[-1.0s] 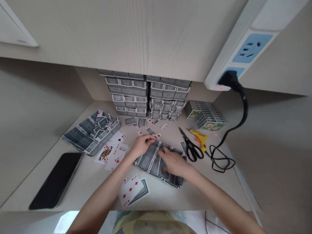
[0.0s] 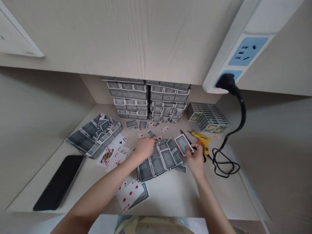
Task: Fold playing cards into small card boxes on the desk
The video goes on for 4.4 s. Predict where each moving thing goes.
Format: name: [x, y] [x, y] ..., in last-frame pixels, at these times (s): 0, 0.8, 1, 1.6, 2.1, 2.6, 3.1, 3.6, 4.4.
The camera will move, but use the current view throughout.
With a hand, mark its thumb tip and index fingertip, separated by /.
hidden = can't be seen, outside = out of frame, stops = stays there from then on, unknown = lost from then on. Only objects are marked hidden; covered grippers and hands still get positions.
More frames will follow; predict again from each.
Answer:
box folded from playing cards: [159, 160] [149, 154] stops
red many-pip playing card: [184, 144] [177, 136] [180, 133] [176, 141] [176, 141] [175, 142] [175, 143] [172, 144] [172, 141]
left hand: [151, 146]/[152, 146] [158, 141]/[160, 137] [159, 143]/[162, 139] [163, 144]/[160, 142] [164, 144]/[161, 141] [164, 145]/[161, 141] [163, 144]/[160, 141] [163, 145]/[163, 140] [155, 141]/[157, 139]
right hand: [187, 147]/[191, 145] [179, 138]/[180, 130] [178, 140]/[179, 130] [175, 144]/[173, 144] [175, 144]/[173, 145] [175, 144]/[173, 146] [174, 144]/[172, 146] [172, 146]/[173, 150] [172, 143]/[172, 146]

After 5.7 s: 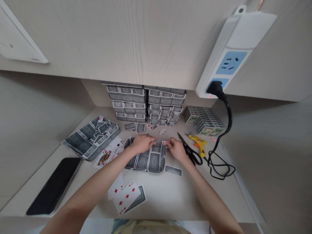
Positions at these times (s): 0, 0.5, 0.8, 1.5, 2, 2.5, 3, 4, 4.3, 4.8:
box folded from playing cards: [146, 157] [147, 156] [146, 157] [146, 157] [146, 158] [148, 158] [149, 166] [155, 169] [154, 170] [154, 172]
red many-pip playing card: [165, 143] [167, 142] [182, 154] stops
right hand: [167, 143]/[166, 144] [167, 144]/[166, 142] [163, 143]/[161, 142] [162, 144]/[157, 141] [163, 144]/[159, 141] [161, 148]/[162, 141] [163, 146]/[159, 146] [166, 146]/[163, 145] [166, 147]/[161, 142] [165, 148]/[161, 147]

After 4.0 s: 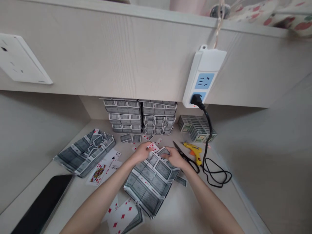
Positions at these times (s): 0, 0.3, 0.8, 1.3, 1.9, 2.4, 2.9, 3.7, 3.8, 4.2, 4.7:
box folded from playing cards: [152, 181] [152, 182] [151, 185] [152, 186] [152, 186] [152, 186] [151, 188] [151, 187] [151, 187] [151, 187] [151, 179]
left hand: [153, 149]/[153, 151] [151, 150]/[152, 152] [151, 154]/[154, 153] [151, 154]/[156, 153] [151, 154]/[155, 154] [151, 155]/[154, 154] [151, 158]/[152, 154] [151, 158]/[153, 159] [151, 157]/[153, 158] [151, 159]/[155, 158] [144, 158]/[146, 150]
right hand: [162, 156]/[159, 154] [162, 156]/[158, 152] [162, 157]/[158, 157] [162, 158]/[159, 159] [162, 158]/[159, 160] [160, 157]/[156, 158] [159, 158]/[158, 158] [162, 162]/[157, 158] [163, 162]/[157, 159] [160, 158]/[155, 155] [162, 163]/[163, 152]

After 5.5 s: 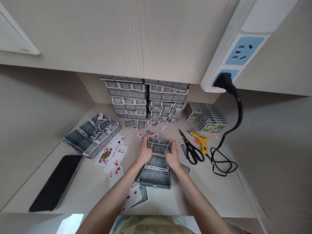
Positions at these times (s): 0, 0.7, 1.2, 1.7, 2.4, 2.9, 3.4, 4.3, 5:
box folded from playing cards: [156, 163] [158, 154] [156, 152] [159, 150] [159, 150] stops
three of diamonds card: [131, 197] [131, 197] [131, 197] [131, 197] [131, 197] [131, 197] [131, 197] [131, 197] [133, 185]
two of diamonds card: hidden [121, 185] [121, 185] [121, 185] [121, 185] [121, 185] [121, 185] [121, 185] [121, 167]
left hand: [149, 148]/[153, 138] [148, 132]/[149, 130] [150, 131]/[154, 132] [146, 133]/[149, 130] [147, 134]/[152, 134] [152, 153]/[155, 151] [156, 148]/[156, 149] [154, 144]/[155, 139] [128, 185]/[125, 165]
right hand: [167, 151]/[167, 141] [176, 149]/[178, 144] [176, 144]/[172, 143] [174, 145]/[177, 137] [173, 146]/[173, 136] [170, 152]/[166, 151] [169, 157]/[167, 158] [159, 170]/[154, 168] [136, 197]/[135, 179]

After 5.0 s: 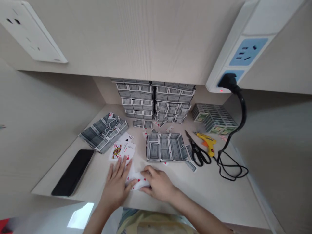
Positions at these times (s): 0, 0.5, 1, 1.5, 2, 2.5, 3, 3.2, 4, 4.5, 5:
three of diamonds card: [138, 181] [159, 181] [183, 168] [179, 169] [179, 168] [183, 157] [163, 149] [163, 149] [163, 149] [163, 149] [166, 151]
two of diamonds card: [128, 162] [136, 160] [137, 158] [139, 156] [139, 156] hidden hidden hidden hidden hidden hidden
king face card: [117, 151] [125, 142] stops
joker card: [130, 149] [134, 142] hidden hidden hidden hidden hidden hidden hidden hidden hidden
red diamonds number card: [155, 151] [155, 151] [155, 151] [151, 145] [146, 135] [140, 153] stops
gray-backed playing card: hidden hidden hidden hidden [145, 145] [128, 157] stops
left hand: [134, 180]/[132, 162] [142, 166]/[138, 151] [149, 149]/[153, 142] [157, 146]/[159, 143] [144, 133]/[142, 130] [128, 151]/[128, 149] [136, 153]/[135, 147] [151, 158]/[144, 141] [148, 142]/[146, 133] [151, 137]/[154, 132] [165, 154]/[170, 147]
right hand: [141, 192]/[141, 175] [163, 192]/[161, 174] [191, 170]/[179, 176] [186, 171]/[176, 177] [188, 169]/[176, 177] [190, 161]/[181, 156] [178, 139]/[178, 129] [178, 141]/[174, 134] [178, 138]/[175, 133] [180, 137]/[176, 136] [180, 138]/[176, 136]

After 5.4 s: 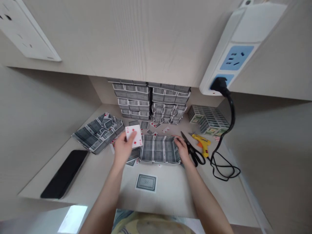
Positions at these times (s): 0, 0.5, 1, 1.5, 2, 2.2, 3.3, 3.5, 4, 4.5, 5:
box folded from playing cards: [160, 149] [163, 145] [163, 144] [162, 145] [165, 144] stops
three of diamonds card: [134, 136] [129, 145] [133, 154] [131, 157] [137, 158] [143, 165] [151, 155] [150, 157] [150, 159] [152, 160] [150, 161]
red diamonds number card: [135, 154] [135, 154] [135, 154] [135, 154] [135, 154] [135, 154] [135, 154] [137, 157] [143, 157] [155, 172] [155, 172]
left hand: [137, 135]/[136, 135] [131, 153]/[128, 142] [137, 160]/[133, 150] [135, 150]/[133, 147] [133, 148]/[136, 143] [138, 156]/[139, 148] [136, 158]/[135, 145] [137, 153]/[137, 148] [143, 144]/[146, 142] [150, 156]/[157, 159] [146, 146]/[150, 143]
right hand: [176, 139]/[172, 137] [181, 139]/[179, 136] [181, 139]/[180, 136] [182, 139]/[181, 136] [160, 164]/[158, 159] [143, 171]/[145, 157] [153, 156]/[152, 154] [152, 156]/[153, 155] [153, 160]/[150, 156] [158, 152]/[156, 152] [157, 157]/[155, 153]

